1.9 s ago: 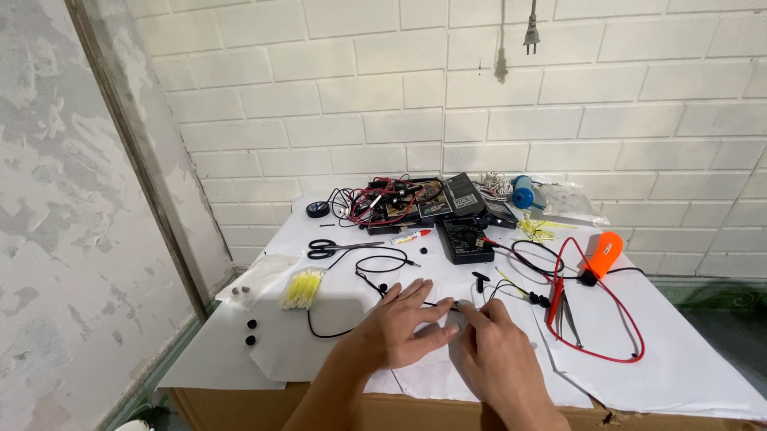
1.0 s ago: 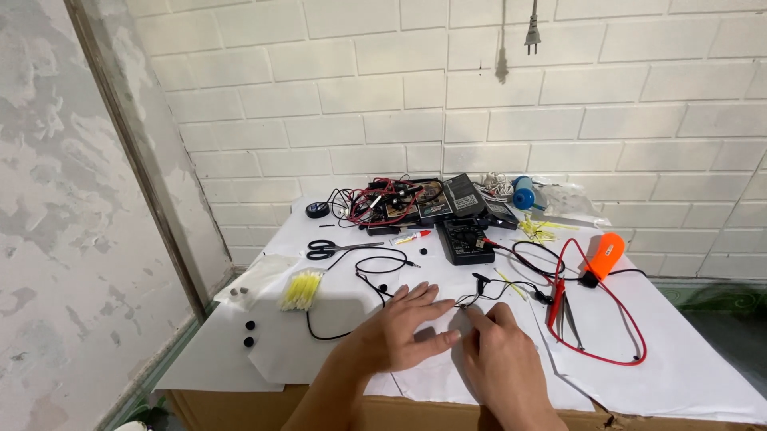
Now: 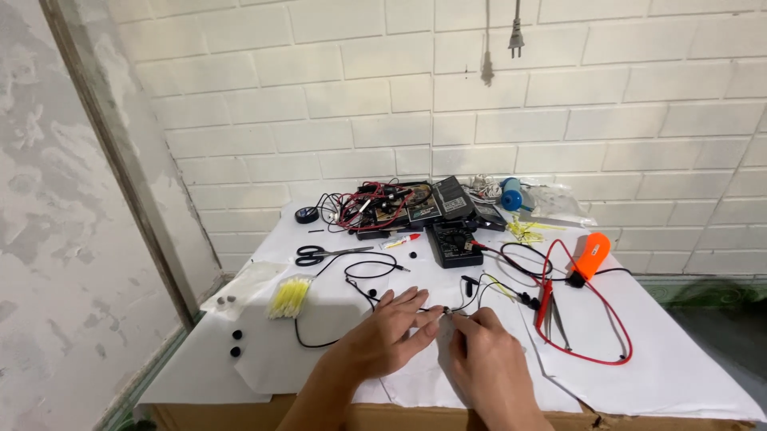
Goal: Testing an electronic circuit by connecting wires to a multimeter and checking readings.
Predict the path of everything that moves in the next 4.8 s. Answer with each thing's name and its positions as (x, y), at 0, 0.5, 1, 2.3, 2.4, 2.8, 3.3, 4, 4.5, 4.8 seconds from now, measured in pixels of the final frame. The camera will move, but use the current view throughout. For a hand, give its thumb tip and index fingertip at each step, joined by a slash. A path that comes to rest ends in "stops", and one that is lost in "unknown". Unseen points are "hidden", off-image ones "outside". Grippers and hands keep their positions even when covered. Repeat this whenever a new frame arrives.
left hand: (435, 326)/(441, 311) (441, 340)/(446, 310) (444, 340)/(446, 316) (444, 347)/(436, 304) (444, 350)/(436, 314) (442, 341)/(441, 326) (443, 336)/(443, 322) (428, 314)/(443, 316) (434, 319)/(408, 344) (435, 324)/(431, 344)
right hand: (456, 335)/(452, 333) (454, 336)/(451, 324) (452, 338)/(450, 323) (449, 344)/(447, 317) (450, 342)/(450, 331) (454, 334)/(453, 320) (453, 334)/(449, 322) (452, 329)/(453, 331) (452, 335)/(450, 316) (449, 334)/(446, 319)

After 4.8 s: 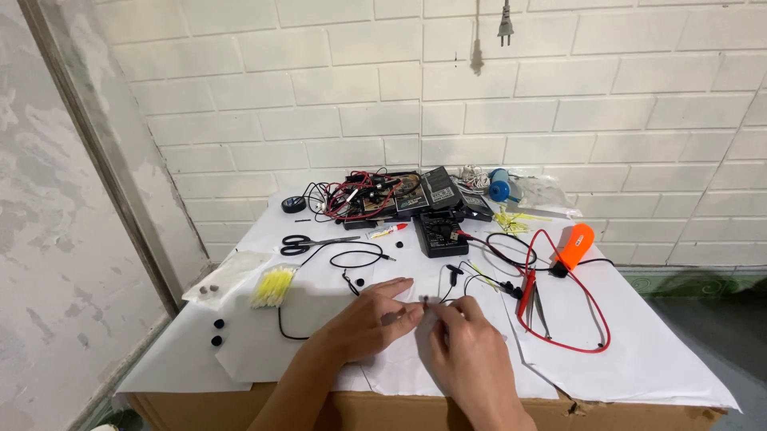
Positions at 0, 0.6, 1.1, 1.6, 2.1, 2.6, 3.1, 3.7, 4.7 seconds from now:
black cable: (351, 285) (351, 285) (358, 280) (359, 274) (372, 275) (390, 316) (386, 302) (378, 303) (372, 288)
small black earbud tip: (360, 283) (360, 283) (360, 283) hidden hidden hidden (413, 276) (424, 292) (424, 292)
left hand: (418, 313)/(414, 333) (420, 313)/(421, 319) (405, 299)/(420, 308) (422, 324)/(423, 312) (418, 315)/(418, 318) (411, 313)/(409, 318) (394, 279)/(390, 278) (402, 304)/(396, 307) (305, 265)/(319, 257)
right hand: (432, 323)/(429, 308) (435, 324)/(435, 320) (432, 321)/(430, 320) (433, 322)/(429, 314) (436, 326)/(435, 312) (430, 327)/(433, 333) (434, 325)/(435, 323) (433, 327)/(435, 330) (428, 332)/(427, 330)

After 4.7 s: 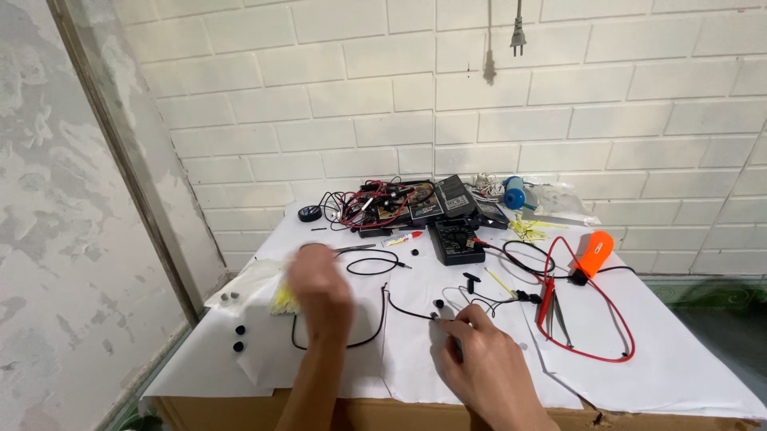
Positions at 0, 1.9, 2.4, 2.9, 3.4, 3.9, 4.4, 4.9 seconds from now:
small clear-blue metal-tipped tool: (435, 320) (434, 314) (447, 320) (449, 313) (429, 319) (436, 316) (445, 325) (416, 316)
left hand: (321, 273)/(335, 265) (470, 407)/(475, 404) (444, 320)/(438, 337) (445, 330)/(446, 336) (415, 327)/(421, 329) (420, 337)/(423, 314) (438, 341)/(433, 348) (405, 327)/(406, 333)
right hand: (444, 341)/(443, 339) (444, 337)/(445, 328) (458, 341)/(459, 307) (478, 341)/(457, 320) (478, 340)/(460, 320) (477, 338)/(462, 334) (477, 340)/(459, 320) (479, 341)/(459, 321)

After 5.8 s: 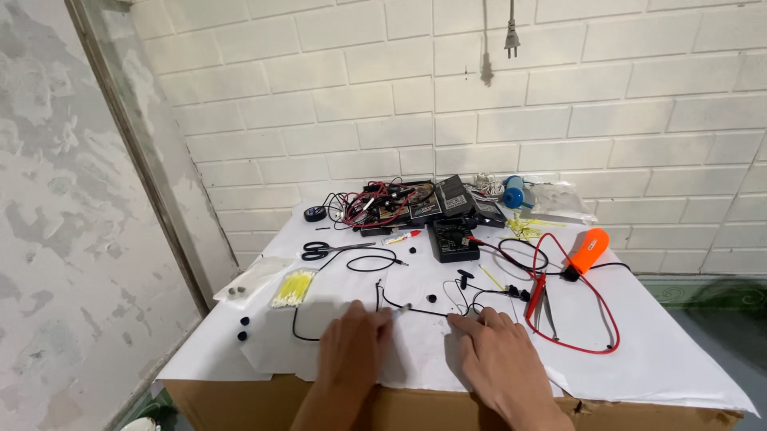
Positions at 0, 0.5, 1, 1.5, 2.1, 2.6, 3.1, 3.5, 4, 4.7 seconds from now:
black cable: (381, 292) (376, 293) (378, 292) (379, 293) (372, 295) (373, 295) (372, 297) stops
small clear-blue metal-tipped tool: (399, 312) (364, 295) (431, 310) (400, 310) (388, 298) (422, 316) (378, 309) (362, 300) (439, 313) (357, 297)
left hand: (389, 321)/(392, 313) (355, 299)/(353, 307) (420, 320)/(423, 306) (373, 336)/(391, 316) (368, 310)/(381, 298) (398, 325)/(414, 312) (367, 318)/(366, 327) (351, 307)/(355, 300) (422, 324)/(430, 308) (344, 307)/(350, 294)

